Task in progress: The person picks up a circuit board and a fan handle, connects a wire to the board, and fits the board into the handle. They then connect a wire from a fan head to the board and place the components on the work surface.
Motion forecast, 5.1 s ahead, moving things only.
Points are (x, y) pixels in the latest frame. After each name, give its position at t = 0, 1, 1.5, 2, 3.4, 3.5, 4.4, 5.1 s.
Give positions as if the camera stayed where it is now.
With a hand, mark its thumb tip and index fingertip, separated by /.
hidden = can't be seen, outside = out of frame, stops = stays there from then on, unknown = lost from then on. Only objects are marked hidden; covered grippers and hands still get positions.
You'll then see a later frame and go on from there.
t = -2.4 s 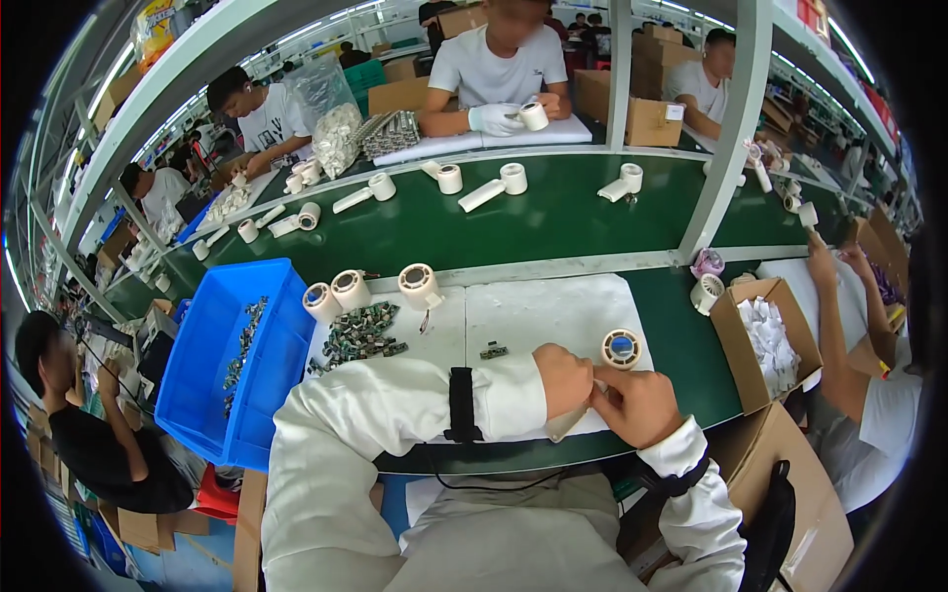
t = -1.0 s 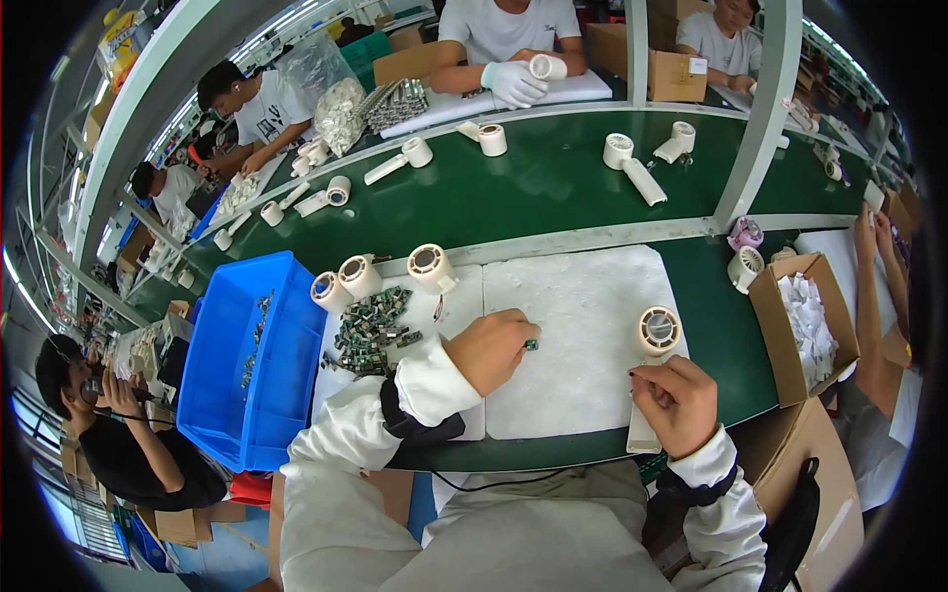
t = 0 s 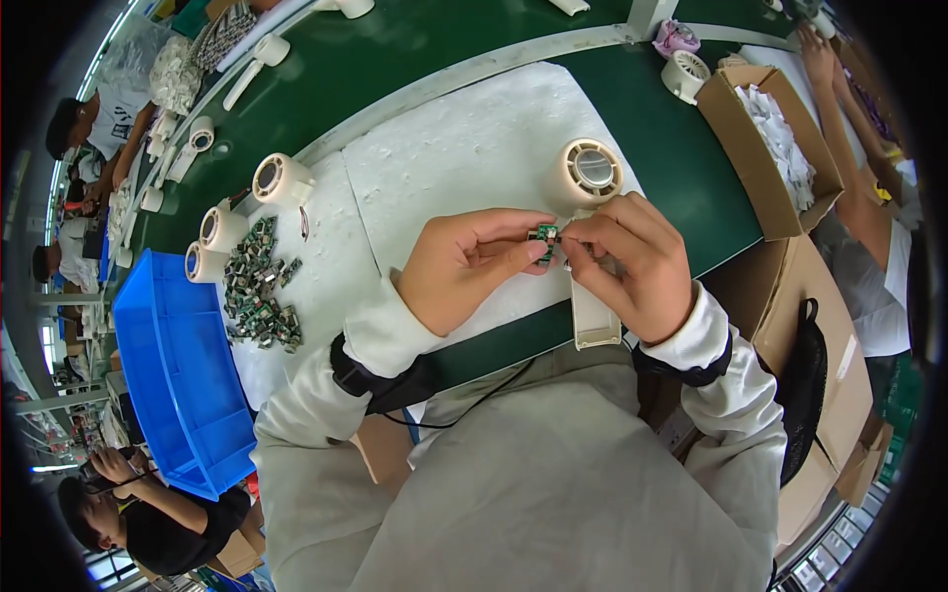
cream handheld fan with open handle: (592, 222) (590, 267) (616, 276) (592, 241) (580, 242) (581, 243) (581, 239) (597, 234)
small green circuit board: (544, 241) (542, 275) (578, 285) (549, 257) (542, 264) (542, 266) (545, 265) (585, 257)
left hand: (533, 251)/(547, 219) (547, 290)/(562, 257) (557, 296)/(581, 266) (531, 262)/(550, 234) (534, 266)/(554, 240) (534, 266)/(555, 240) (535, 271)/(556, 243) (555, 276)/(586, 239)
right hand: (577, 251)/(576, 238) (577, 292)/(584, 280) (601, 304)/(605, 296) (578, 268)/(576, 255) (577, 291)/(562, 281) (580, 281)/(570, 268) (580, 269)/(583, 253) (600, 270)/(599, 253)

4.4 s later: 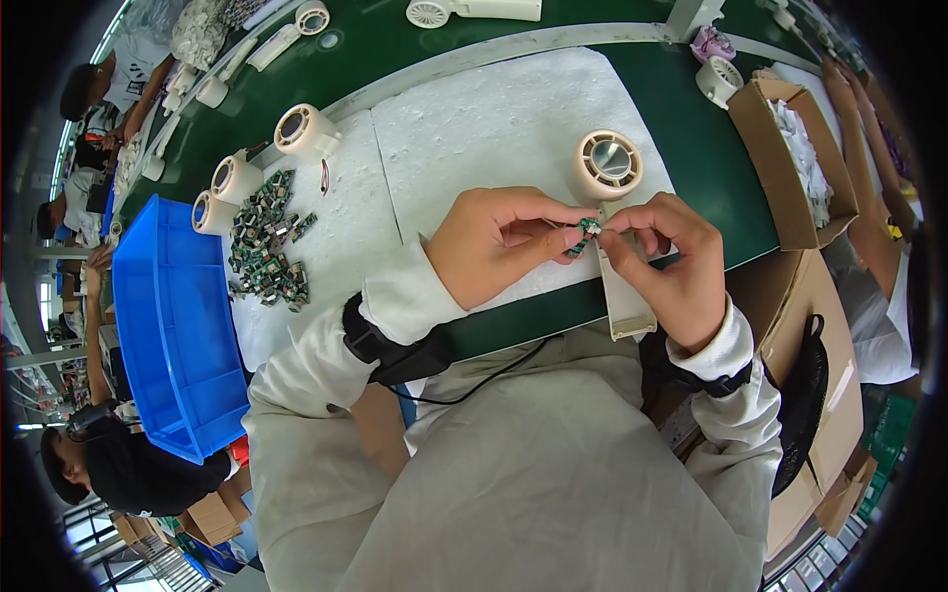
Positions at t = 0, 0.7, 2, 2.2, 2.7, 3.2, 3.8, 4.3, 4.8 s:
cream handheld fan with open handle: (616, 216) (638, 209) outside outside stops
cream handheld fan with open handle: outside outside outside outside outside (540, 11) (588, 195) (635, 164) (644, 158)
small green circuit board: (584, 234) (629, 227) outside outside outside outside outside outside hidden
left hand: (569, 241)/(591, 217) (590, 248)/(625, 214) outside outside outside outside (559, 239)/(544, 221) (564, 258)/(559, 234) (584, 263)/(578, 258)
right hand: (612, 246)/(616, 230) (633, 247)/(636, 230) (655, 196)/(672, 140) (646, 198)/(653, 151) (653, 181)/(658, 157) (673, 217)/(675, 189) (605, 227)/(603, 177) (606, 240)/(573, 201) (599, 250)/(579, 214)

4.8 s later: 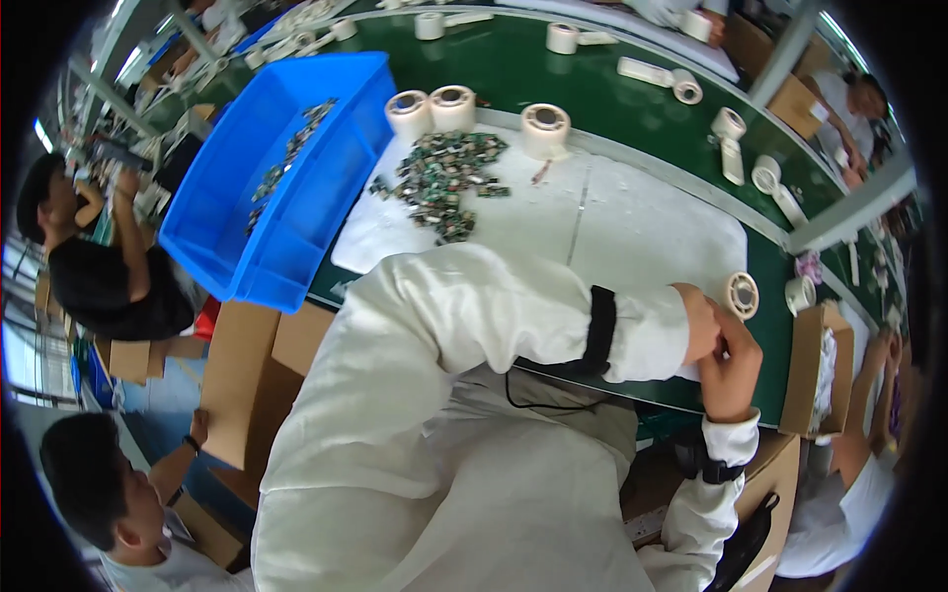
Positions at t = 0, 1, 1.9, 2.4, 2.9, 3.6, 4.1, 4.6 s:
cream handheld fan with open handle: (733, 308) (749, 344) (722, 343) (710, 344) (712, 321) (716, 313) (714, 319) (709, 337)
small green circuit board: hidden hidden hidden hidden (569, 229) (698, 294) (700, 309) (704, 333)
left hand: (674, 344)/(672, 338) (729, 371)/(712, 364) (697, 356)/(692, 340) (552, 234)/(537, 213) (564, 236)/(571, 223) (693, 292)/(702, 281) (689, 307)/(704, 300) (689, 335)/(702, 328)
right hand: (699, 336)/(705, 306) (744, 343)/(740, 326) (707, 354)/(714, 330) (697, 352)/(698, 339) (695, 335)/(701, 321) (699, 327)/(704, 311) (704, 330)/(708, 316) (704, 349)/(711, 340)

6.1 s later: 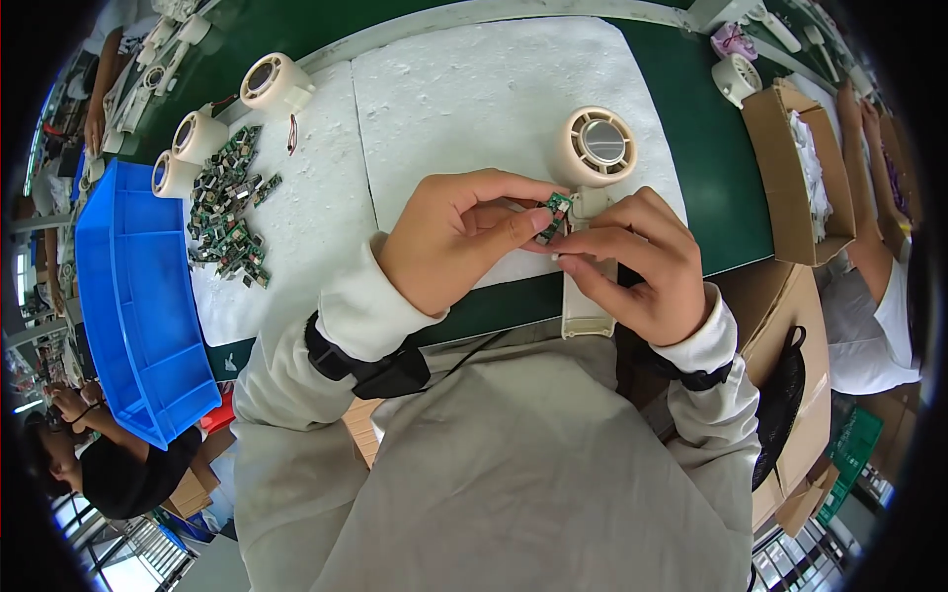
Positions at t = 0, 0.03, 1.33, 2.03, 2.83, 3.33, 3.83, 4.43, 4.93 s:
cream handheld fan with open handle: (594, 204) (594, 205) (631, 181) outside outside stops
cream handheld fan with open handle: outside outside outside outside outside (586, 224) (574, 240) (543, 210) (544, 199)
small green circuit board: (554, 215) (555, 216) (588, 203) hidden hidden hidden hidden hidden hidden
small green circuit board: hidden hidden hidden hidden hidden hidden (270, 195) (456, 191) (480, 179)
left hand: (539, 221)/(559, 196) (540, 222)/(559, 198) (598, 256)/(608, 152) outside outside (499, 200)/(554, 129) (263, 217)/(258, 191) (450, 219)/(447, 173) (465, 198)/(472, 157)
right hand: (580, 260)/(570, 244) (580, 259)/(572, 245) (621, 220)/(626, 202) (663, 171)/(675, 142) (684, 148)/(712, 101) (611, 257)/(622, 162) (587, 273)/(567, 224) (536, 242)/(517, 220) (517, 226)/(517, 208)

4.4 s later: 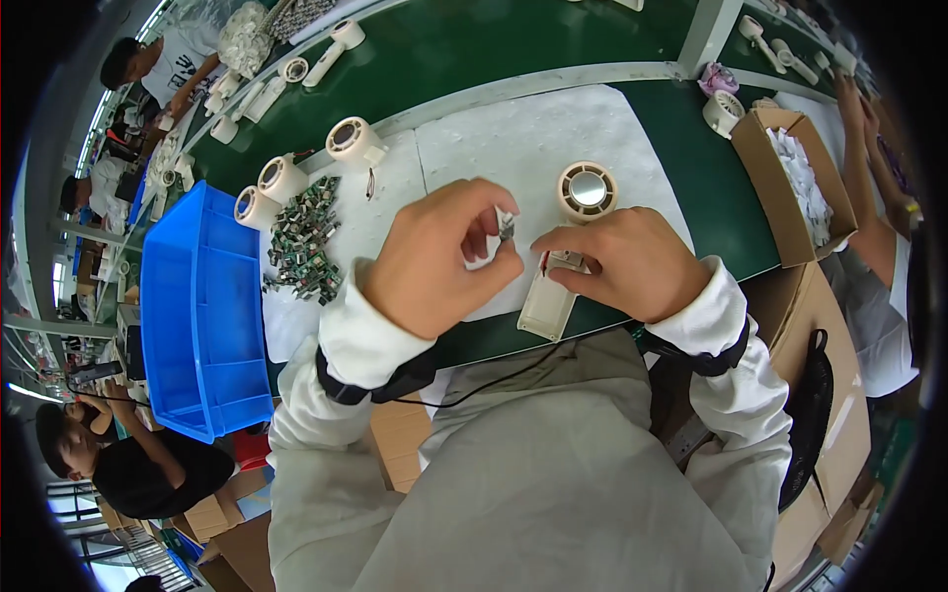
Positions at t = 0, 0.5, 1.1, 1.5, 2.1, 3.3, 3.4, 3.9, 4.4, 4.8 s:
cream handheld fan with open handle: (569, 244) (567, 233) (586, 231) (581, 242) (583, 239) (648, 268) (639, 264) (588, 254) (586, 251) (583, 246)
small green circuit board: (505, 228) (532, 237) (545, 254) (534, 259) (552, 256) (641, 255) (625, 244) (588, 260) stops
left hand: (501, 248)/(498, 215) (511, 233)/(515, 204) (537, 244)/(536, 216) (537, 261)/(543, 234) (530, 255)/(549, 224) (578, 285)/(588, 269) (569, 271)/(582, 253) (541, 267)/(559, 248) (539, 264)/(559, 241) (535, 257)/(557, 229)
right hand: (565, 269)/(550, 253) (550, 256)/(549, 242) (560, 256)/(567, 244) (564, 265)/(561, 252) (568, 257)/(566, 241) (637, 274)/(640, 262) (628, 268)/(630, 253) (584, 267)/(584, 255) (591, 246)/(591, 236) (587, 253)/(585, 239)

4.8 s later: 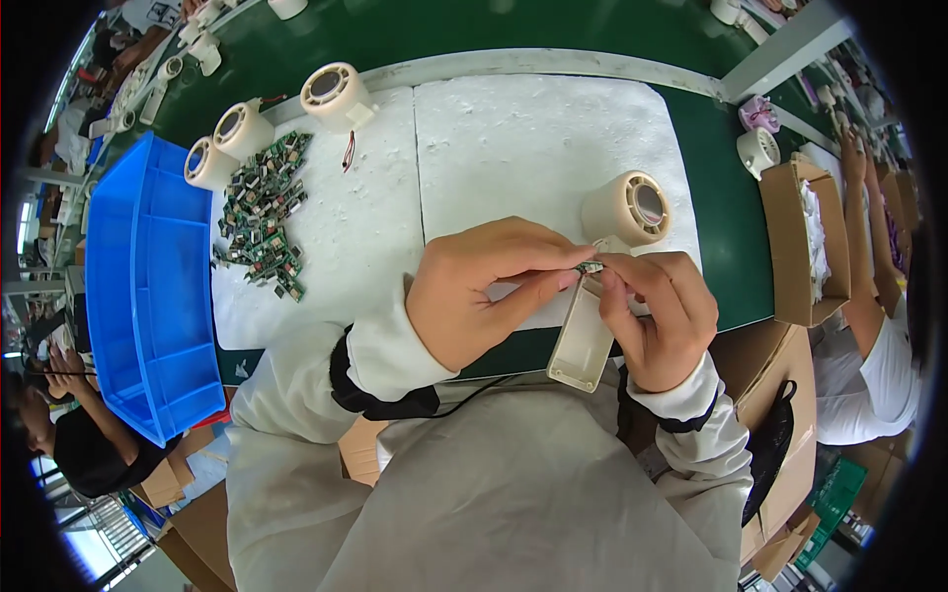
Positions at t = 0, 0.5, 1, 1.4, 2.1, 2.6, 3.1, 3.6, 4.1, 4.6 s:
cream handheld fan with open handle: (607, 269) (639, 273) (660, 267) (648, 45) outside stops
cream handheld fan with open handle: outside outside outside outside outside outside (574, 379) (580, 375) (581, 357) (601, 349)
small green circuit board: (590, 268) (585, 261) (578, 247) (574, 19) (569, 3) hidden hidden hidden hidden hidden
left hand: (552, 277)/(587, 250) (585, 282)/(627, 252) (586, 287)/(638, 222) (631, 26)/(626, 33) outside outside (587, 372)/(582, 352) (577, 349)/(564, 344) (431, 335)/(409, 313) (296, 269)/(284, 245)
right hand: (610, 278)/(615, 266) (632, 274)/(644, 262) (633, 279)/(643, 258) (696, 257)/(723, 227) (606, 259)/(611, 232) (611, 266)/(613, 234) (630, 293)/(621, 245) (621, 310)/(622, 286) (598, 319)/(592, 310) (606, 319)/(597, 311)

